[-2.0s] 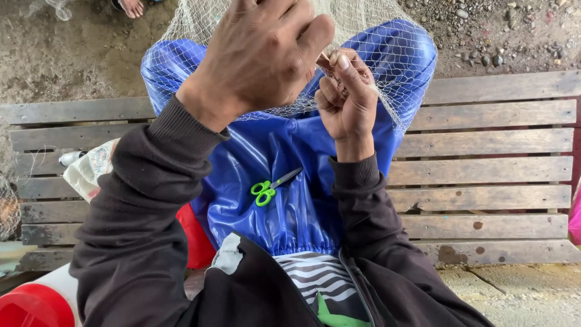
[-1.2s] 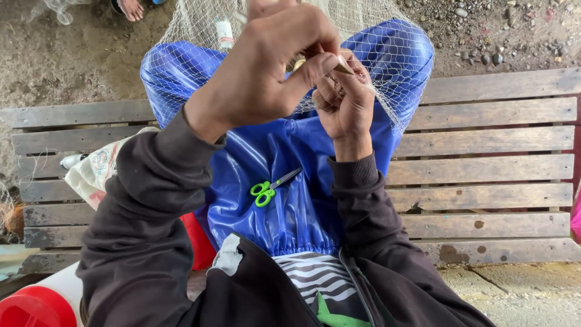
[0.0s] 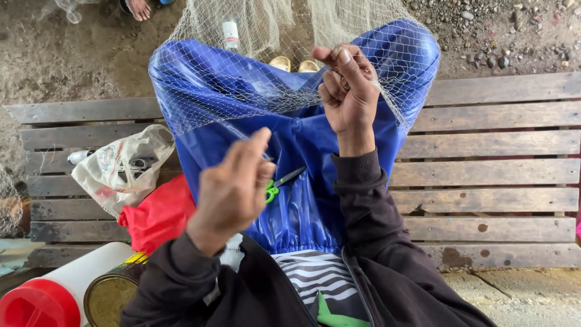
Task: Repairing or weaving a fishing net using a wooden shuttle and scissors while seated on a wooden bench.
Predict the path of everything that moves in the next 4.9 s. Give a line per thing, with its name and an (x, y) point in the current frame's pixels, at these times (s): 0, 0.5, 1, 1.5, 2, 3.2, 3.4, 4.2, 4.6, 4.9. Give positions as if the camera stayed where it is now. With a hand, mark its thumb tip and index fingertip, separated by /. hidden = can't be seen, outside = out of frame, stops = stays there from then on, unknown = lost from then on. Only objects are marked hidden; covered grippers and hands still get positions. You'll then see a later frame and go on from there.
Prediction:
wooden netting shuttle: (247, 144) (260, 186) (269, 215) (295, 206) (300, 203) (226, 99) (274, 66) (306, 52) (366, 145) (264, 61)
white mesh fishing net: (290, 59) (274, 59) (275, 62) (282, 61) (283, 63) (288, 60) (297, 52) (259, 59) (283, 59) (308, 36)
left hand: (270, 163)/(264, 130) (310, 227)/(329, 213) (303, 214)/(282, 220) (313, 214)/(305, 213) (315, 213)/(307, 213) (240, 104)/(252, 77) (283, 69)/(283, 80) (352, 59)/(353, 41) (376, 142)/(395, 164) (301, 59)/(304, 65)
right hand: (341, 54)/(343, 62) (337, 52)/(336, 57) (334, 65)/(334, 72) (331, 86)/(326, 89) (335, 88)/(328, 90) (343, 52)/(334, 57) (344, 60)/(335, 65) (344, 67)/(346, 85) (342, 63)/(336, 66) (344, 56)/(334, 61)

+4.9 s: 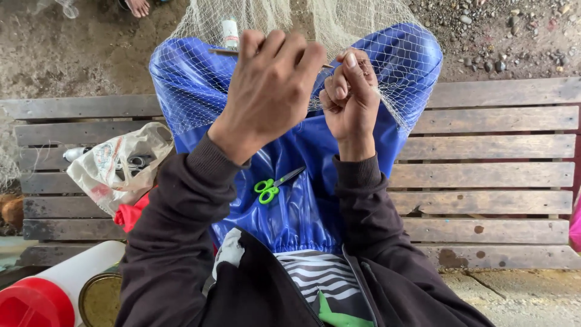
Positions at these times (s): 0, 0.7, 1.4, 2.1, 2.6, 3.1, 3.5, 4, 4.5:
wooden netting shuttle: (271, 58) (296, 93) (319, 122) (264, 183) (225, 226) (257, 212) (264, 206) (270, 145) (280, 35)
white mesh fishing net: (313, 35) (268, 44) (295, 56) (296, 56) (292, 56) (292, 56) (289, 56) (292, 56) (324, 51)
left hand: (308, 57)/(310, 63) (351, 100)/(361, 69) (345, 131)/(346, 108) (269, 175)/(279, 159) (259, 245)/(282, 238) (287, 216)/(287, 225) (290, 217)/(290, 223) (248, 153)/(253, 138) (313, 31)/(312, 40)
right hand: (349, 56)/(339, 60) (343, 61)/(346, 65) (349, 55)/(340, 57) (344, 55)/(337, 59) (348, 51)/(339, 53) (346, 58)/(338, 60) (346, 59)/(337, 64) (355, 42)/(348, 45) (353, 60)/(346, 63)

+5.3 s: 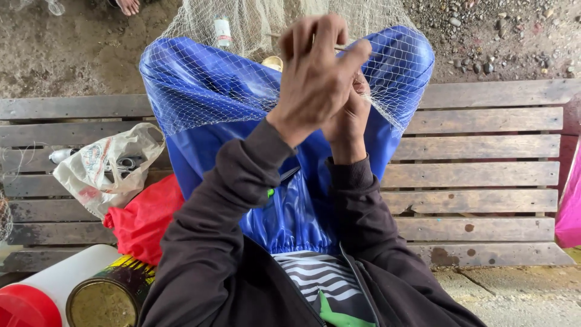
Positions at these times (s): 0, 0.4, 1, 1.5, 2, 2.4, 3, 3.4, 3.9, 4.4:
wooden netting shuttle: (318, 43) (319, 69) (320, 111) (322, 146) (311, 153) (305, 157) hidden hidden hidden hidden
white mesh fishing net: (268, 55) (288, 37) (291, 36) (295, 57) (293, 59) (293, 59) (289, 60) (290, 62) (284, 61) (284, 61)
left hand: (357, 49)/(352, 54) (331, 85)/(349, 86) (361, 84)/(359, 62) (348, 164)/(352, 160) (311, 153)/(318, 128) (310, 154)/(314, 129) (310, 188)/(328, 180) (281, 162)/(293, 167) (293, 186)/(308, 188) (307, 209)/(312, 220)
right hand: (333, 75)/(338, 74) (337, 72)/(346, 73) (355, 80)/(348, 85) (346, 66)/(338, 72) (346, 69)/(338, 73) (345, 69)/(337, 75) (344, 69)/(338, 75) (348, 71)/(340, 78) stops

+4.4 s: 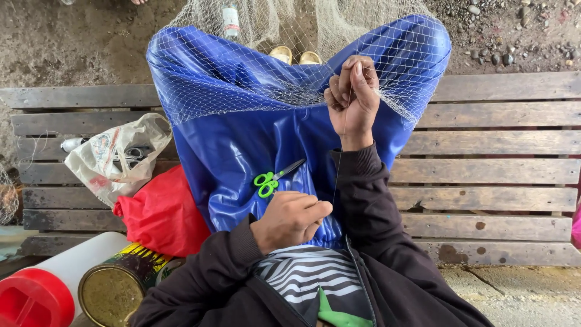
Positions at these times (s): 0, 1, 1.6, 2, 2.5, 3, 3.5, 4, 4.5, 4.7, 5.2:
wooden netting shuttle: hidden (291, 201) (299, 129) (308, 46) (325, 38) (380, 89) (242, 176) (276, 223) (252, 220) (238, 216) (206, 217)
white mesh fishing net: (292, 51) (286, 50) (296, 50) (330, 21) (268, 40) (296, 49) (302, 51) (307, 49) (314, 47) stops
left hand: (313, 204)/(319, 216) (299, 203)/(305, 214) (204, 70)/(207, 54) (341, 52)/(336, 52) (345, 46)/(344, 51) (402, 114)/(405, 128) (287, 155)/(276, 142) (303, 217)/(322, 209) (279, 220)/(294, 209) (262, 214)/(275, 200) (235, 200)/(251, 195)
right hand: (356, 65)/(347, 70) (375, 58)/(363, 65) (366, 64)/(363, 52) (369, 64)/(366, 45) (368, 65)/(365, 45) (361, 61)/(361, 41) (364, 58)/(360, 40) (373, 49)/(366, 49) (371, 49)/(365, 51) (373, 47)/(364, 50) (365, 45)/(362, 46)

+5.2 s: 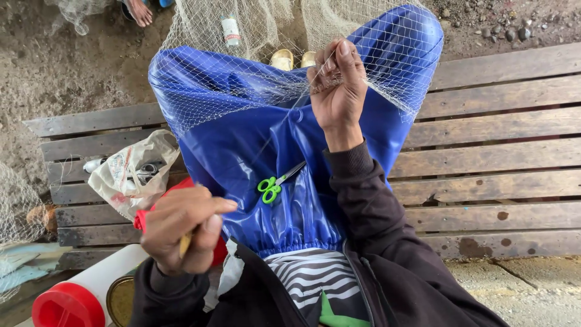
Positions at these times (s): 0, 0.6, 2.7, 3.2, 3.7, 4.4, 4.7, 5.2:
wooden netting shuttle: (189, 232) (251, 37) hidden (230, 70) (266, 59) (270, 68) (291, 22) (256, 42)
white mesh fishing net: (290, 55) (305, 53) (296, 56) (300, 51) (302, 54) (306, 57) (303, 60) (300, 60)
left hand: (216, 213)/(233, 207) (292, 39)/(288, 35) unknown

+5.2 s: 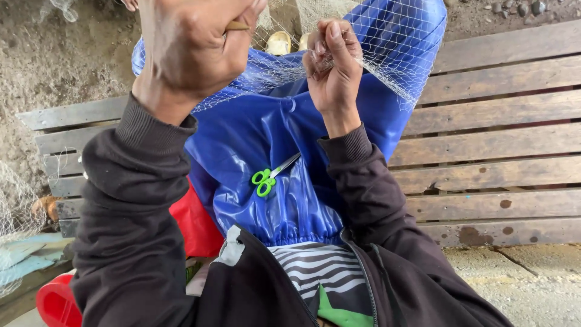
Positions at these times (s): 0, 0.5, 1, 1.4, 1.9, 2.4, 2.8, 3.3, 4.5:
wooden netting shuttle: (231, 25) (227, 10) outside (260, 33) (255, 1) (245, 50) (235, 101) hidden (228, 85)
white mesh fishing net: (286, 44) (281, 39) (278, 39) (283, 45) (279, 42) (286, 43) (274, 28) (267, 39) (262, 35)
left hand: outside/(227, 42) outside/(209, 32) (188, 32)/(182, 63) (168, 70)/(169, 93) (173, 66)/(181, 83) unknown
right hand: (332, 29)/(323, 30) (331, 25)/(321, 28) (328, 26)/(321, 27) (330, 24)/(320, 27) (327, 28)/(320, 32) (320, 38)/(319, 46) (327, 29)/(318, 29) (320, 32)/outside (348, 17)/(339, 11)

